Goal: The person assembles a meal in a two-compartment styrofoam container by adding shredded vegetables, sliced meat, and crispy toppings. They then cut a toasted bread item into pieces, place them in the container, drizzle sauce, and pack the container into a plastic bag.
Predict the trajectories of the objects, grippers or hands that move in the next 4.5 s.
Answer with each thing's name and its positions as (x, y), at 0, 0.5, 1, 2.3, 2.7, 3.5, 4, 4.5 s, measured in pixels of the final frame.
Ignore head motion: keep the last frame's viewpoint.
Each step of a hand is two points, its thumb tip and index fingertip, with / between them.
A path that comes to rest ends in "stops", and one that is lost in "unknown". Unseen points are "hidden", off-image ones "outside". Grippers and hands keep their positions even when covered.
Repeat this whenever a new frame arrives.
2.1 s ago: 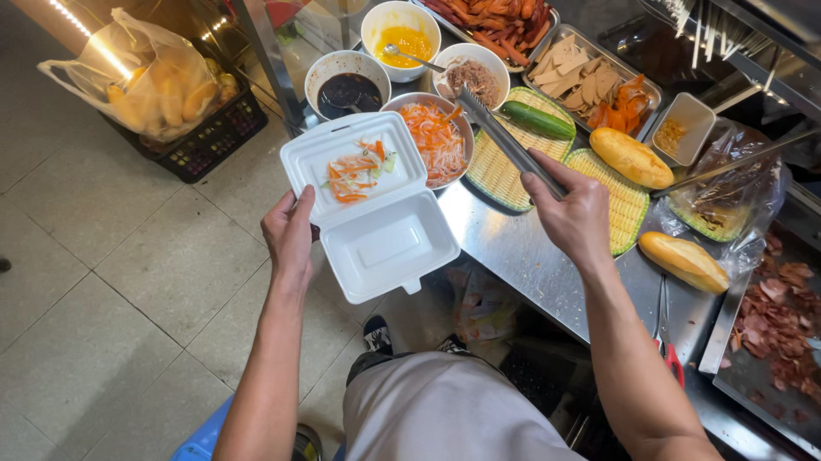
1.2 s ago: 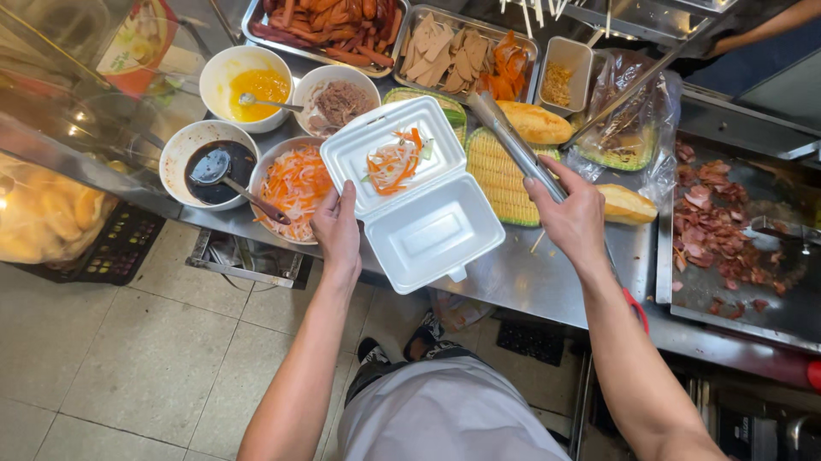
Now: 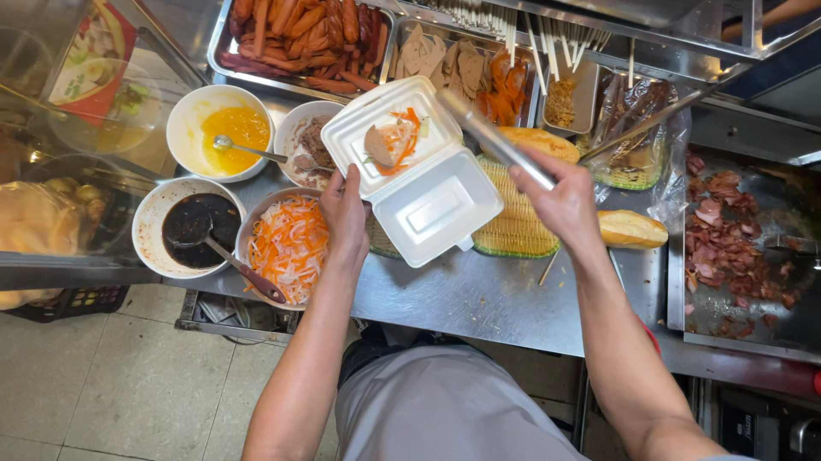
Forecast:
white styrofoam clamshell container: (412, 173) (409, 176) (401, 179) (356, 188) (318, 197) (189, 196) (172, 192) (392, 226)
metal tongs: (498, 141) (549, 105) (459, 158) (457, 125) (426, 103) (323, 64) (322, 65) (514, 151)
pale pork roll slice: (377, 146) (372, 150) (367, 153) (323, 162) (279, 171) (170, 176) (160, 172) (368, 189)
orange-red meat slice: hidden hidden (388, 138) (345, 143) (302, 149) (190, 149) (181, 145) (396, 175)
pale pork roll slice: hidden hidden hidden (367, 112) (307, 143) (154, 139) (134, 134) (404, 174)
left hand: (353, 167)/(362, 158) (347, 171)/(354, 162) (339, 174)/(351, 166) (292, 183)/(305, 173) (245, 203)/(261, 187) (133, 214)/(154, 192) (121, 209)/(146, 186) (330, 206)/(349, 199)
right hand: (516, 174)/(522, 151) (550, 123)/(560, 110) (489, 185)/(487, 158) (492, 148)/(485, 126) (457, 135)/(458, 105) (373, 74)/(339, 54) (356, 73)/(342, 52) (542, 180)/(544, 159)

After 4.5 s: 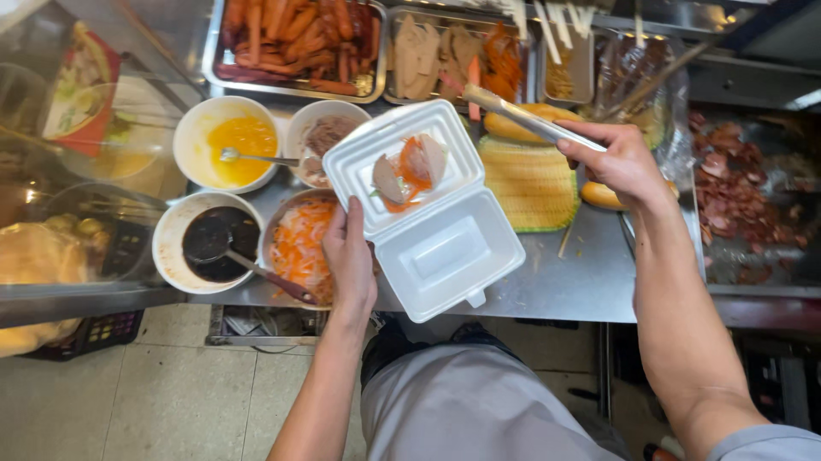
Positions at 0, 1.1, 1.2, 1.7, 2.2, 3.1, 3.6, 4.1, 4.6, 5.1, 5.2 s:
white styrofoam clamshell container: (425, 210) (643, 271) (643, 271) (643, 271) (643, 271) (643, 271) (643, 271) (643, 271) (607, 271) (650, 279) (673, 280)
metal tongs: (531, 120) (602, 251) (598, 252) (696, 214) (691, 210) (676, 217) (676, 217) (676, 217) (676, 217) (676, 217) (670, 228)
red-handled scissors: (633, 273) (633, 273) (633, 273) (633, 273) (633, 273) (641, 310) (593, 283) (608, 286) (641, 269) (679, 303) (679, 303)
pale pork roll slice: (432, 156) (663, 237) (663, 237) (663, 237) (663, 237) (663, 237) (663, 237) (663, 237) (631, 241) (679, 244) (702, 247)
red sausage strips: (472, 87) (570, 242) (568, 240) (561, 232) (558, 223) (576, 210) (566, 219) (565, 221) (558, 229) (582, 224) (595, 226)
left hand: (353, 201)/(369, 191) (576, 227)/(564, 226) (571, 228)/(562, 227) (548, 225)/(541, 221) (543, 217)/(535, 213) (557, 209)/(551, 207) (547, 216)/(544, 216) (553, 228)/(535, 218) (524, 245)/(515, 225) (543, 247)/(532, 227) (559, 247)/(548, 229)
right hand: (559, 146)/(557, 126) (675, 277)/(659, 253) (670, 277)/(655, 255) (722, 247)/(743, 241) (704, 260)/(719, 248) (667, 306)/(643, 297) (623, 287)/(586, 296) (622, 296)/(599, 288) (650, 282)/(661, 270) (705, 258)/(721, 263) (709, 260)/(722, 261)

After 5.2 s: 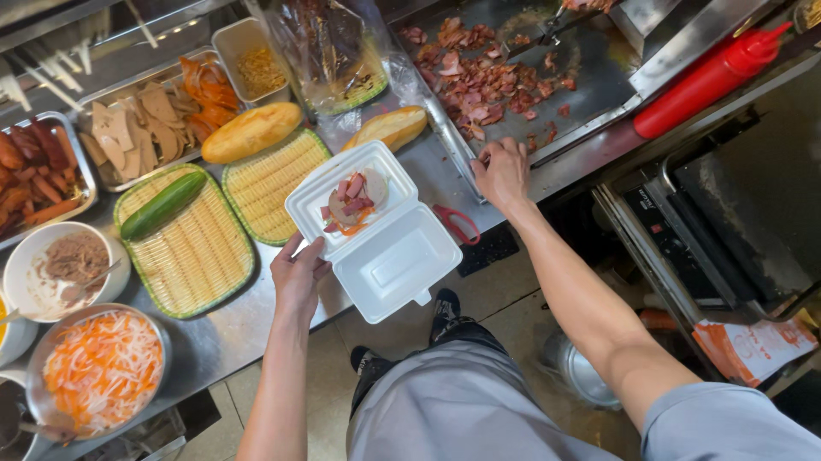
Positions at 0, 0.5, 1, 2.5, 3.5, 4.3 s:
white styrofoam clamshell container: (373, 229) (410, 206) (399, 196) (515, 141) stops
metal tongs: (454, 143) (441, 140) (450, 163) (555, 128) (566, 117) (565, 114)
pale pork roll slice: (375, 186) (421, 161) (411, 149) hidden hidden hidden
red sausage strips: (350, 197) (373, 185) (370, 171) (478, 126) (473, 123) (470, 127)
left hand: (320, 240)/(313, 226) (343, 225)/(336, 212) (337, 210)/(333, 196) (447, 153)/(440, 140) stops
right hand: (473, 161)/(484, 156) (458, 185)/(459, 163) (473, 185)/(484, 177) (586, 150)/(589, 131) (592, 138)/(604, 120) (591, 132)/(599, 110)

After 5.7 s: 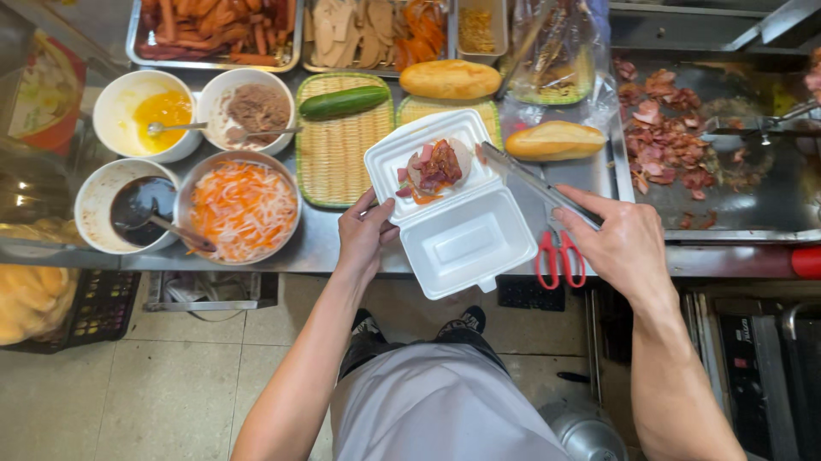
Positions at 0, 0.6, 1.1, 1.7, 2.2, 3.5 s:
white styrofoam clamshell container: (449, 202) (383, 183) (313, 113) (250, 107) (256, 106) (314, 102)
metal tongs: (539, 187) (405, 139) outside outside outside (357, 28)
red sausage strips: (423, 173) (353, 154) (265, 73) (218, 59) (228, 55) hidden
portion of grilled meat pieces: (440, 161) (366, 145) (282, 52) (237, 44) (244, 43) hidden
clump of pale meat floss: hidden hidden hidden hidden outside (267, 36)
left hand: (389, 202)/(385, 184) (318, 180)/(321, 160) (220, 113)/(236, 92) (158, 77)/(192, 69) (165, 57)/(209, 50) (220, 48)/(263, 46)
right hand: (559, 212)/(566, 188) (431, 172)/(431, 134) outside outside outside (388, 44)/(389, 10)

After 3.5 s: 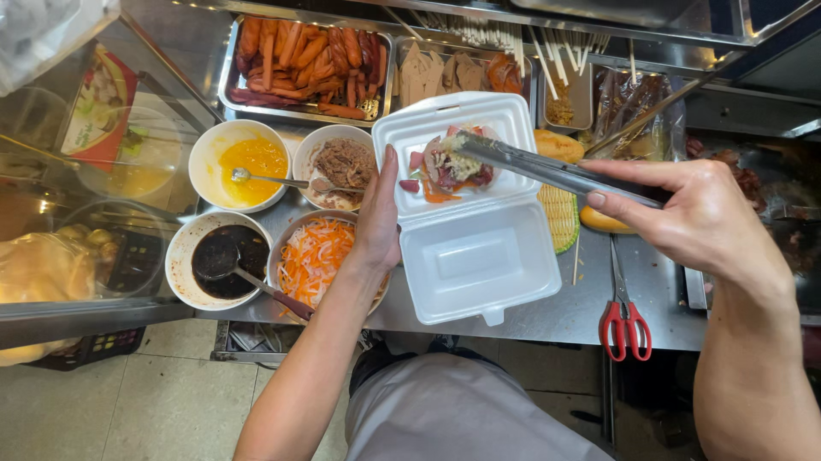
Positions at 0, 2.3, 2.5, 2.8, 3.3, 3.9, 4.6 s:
white styrofoam clamshell container: (467, 209) (490, 208) (470, 209) (477, 206) (499, 204) (504, 200) (443, 207)
metal tongs: (558, 172) outside outside (705, 24) (615, 159) outside (589, 144)
clump of pale meat floss: (455, 159) (487, 146) (466, 149) (472, 146) (483, 151) (497, 147) (425, 156)
clump of red dried shreds: hidden outside outside (554, 11) (501, 143) (505, 136) (434, 146)
left hand: (388, 152)/(417, 147) (423, 152)/(438, 150) (403, 153)/(419, 152) (407, 151)/(426, 152) (423, 148)/(446, 148) (427, 143)/(446, 141) (349, 158)/(380, 147)
right hand: (599, 199)/(594, 161) outside outside (739, 54)/(739, 18) (668, 191)/(655, 151) outside (630, 167)/(613, 127)

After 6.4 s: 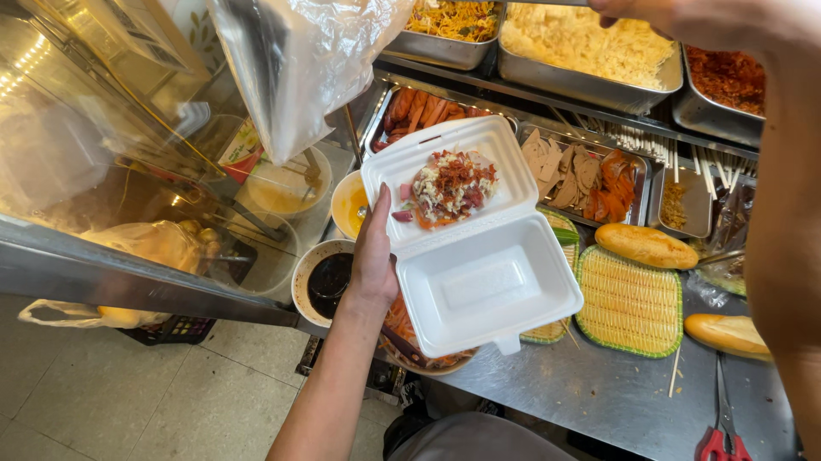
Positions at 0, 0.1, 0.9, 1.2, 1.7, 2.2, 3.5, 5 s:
white styrofoam clamshell container: (464, 232) (466, 230) (498, 258) (488, 259) (469, 234) (460, 232) (676, 342) (649, 315)
metal tongs: (564, 3) (551, 14) (630, 206) (632, 194) (551, 22) hidden (758, 252) (749, 260)
clump of yellow crispy shreds: hidden (439, 17) (485, 200) (477, 206) (458, 177) (449, 178) (674, 297) (656, 278)
left hand: (384, 189)/(407, 175) (383, 189)/(408, 174) (415, 206)/(438, 188) (405, 208)/(428, 189) (381, 192)/(412, 179) (373, 187)/(404, 173) (603, 279)/(635, 282) (596, 250)/(617, 256)
right hand: (612, 16)/(612, 21) (622, 33)/(619, 31) (679, 239)/(663, 204) (671, 233)/(661, 192) (589, 53)/(602, 13) unknown

